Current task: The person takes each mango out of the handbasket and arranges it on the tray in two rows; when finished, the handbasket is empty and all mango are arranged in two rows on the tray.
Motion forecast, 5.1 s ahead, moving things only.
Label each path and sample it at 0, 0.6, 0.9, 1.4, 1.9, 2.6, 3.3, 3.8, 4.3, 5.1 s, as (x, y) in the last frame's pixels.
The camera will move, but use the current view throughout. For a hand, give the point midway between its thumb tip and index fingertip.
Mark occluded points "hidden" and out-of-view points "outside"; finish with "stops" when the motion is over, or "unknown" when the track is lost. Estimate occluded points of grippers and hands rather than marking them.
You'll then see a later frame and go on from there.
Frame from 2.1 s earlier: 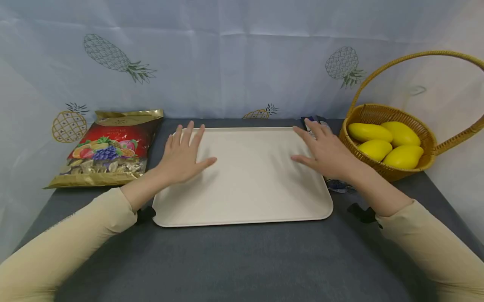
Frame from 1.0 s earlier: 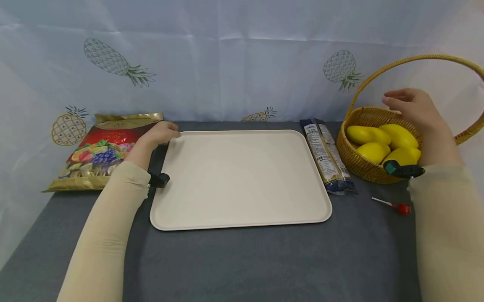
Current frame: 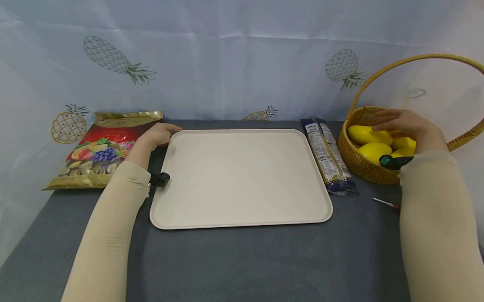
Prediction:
yellow mango: (369, 134) (366, 133) (366, 132) (368, 130) (384, 113) (355, 109) (293, 123) (259, 137) (242, 143) (227, 143)
right hand: (378, 119) (369, 130) (370, 130) (373, 126) (390, 104) (357, 105) (292, 121) (258, 136) (239, 140) (222, 135)

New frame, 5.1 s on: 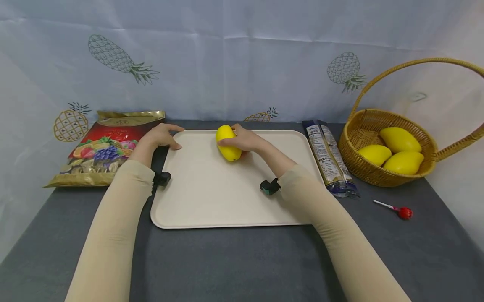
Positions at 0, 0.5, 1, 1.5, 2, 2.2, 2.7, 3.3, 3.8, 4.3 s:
right hand: (223, 135) (218, 131) (218, 132) (218, 131) (219, 131) (221, 129) (233, 121) (265, 99) (324, 80) (375, 81)

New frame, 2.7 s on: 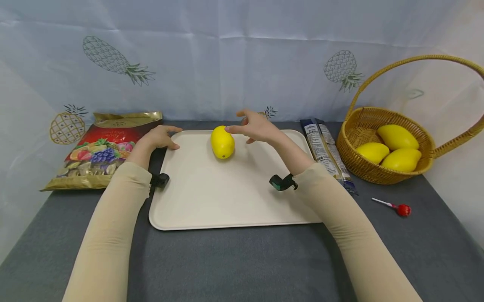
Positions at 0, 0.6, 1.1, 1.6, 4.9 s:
right hand: (230, 121) (262, 99) (320, 79) (371, 79) (397, 128)

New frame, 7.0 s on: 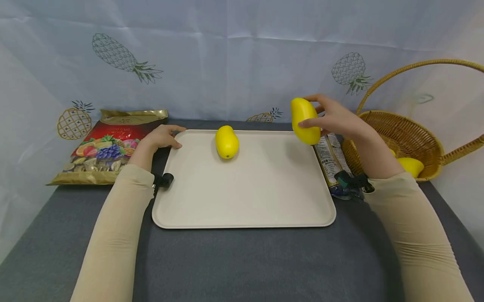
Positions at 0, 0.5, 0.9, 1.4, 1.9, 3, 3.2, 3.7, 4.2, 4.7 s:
yellow mango: (306, 121) (282, 128) (268, 133) (259, 139) (256, 141) stops
right hand: (303, 109) (278, 118) (264, 123) (255, 128) (253, 130) (252, 130) (252, 130) (257, 125) (276, 112) (309, 96)

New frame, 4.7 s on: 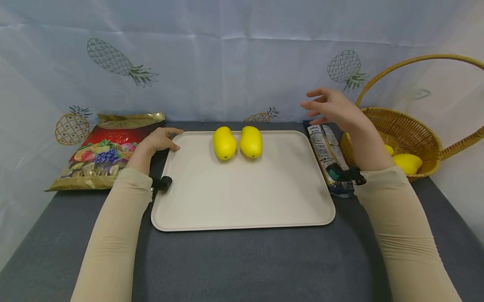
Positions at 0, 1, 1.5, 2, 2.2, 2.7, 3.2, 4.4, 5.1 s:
yellow mango: (388, 150) (388, 150) (388, 150) (388, 150) (388, 150) (376, 154) (374, 152) (370, 149) (368, 147)
right hand: (305, 95) (379, 95) (386, 116) (386, 132) (382, 139) (376, 145) (374, 144) (376, 139) (372, 138)

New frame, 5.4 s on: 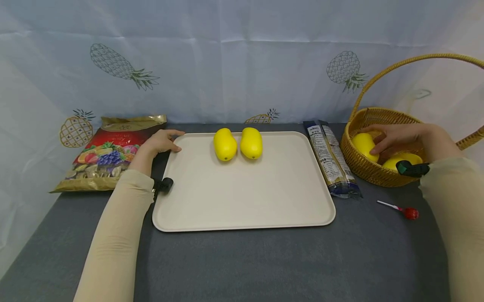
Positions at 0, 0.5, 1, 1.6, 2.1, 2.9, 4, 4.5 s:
yellow mango: (366, 147) (366, 146) (371, 141) (366, 122) (323, 127) (273, 149) (237, 173) (231, 183)
right hand: (370, 140) (368, 139) (374, 131) (370, 108) (327, 116) (273, 136) (235, 161) (228, 173)

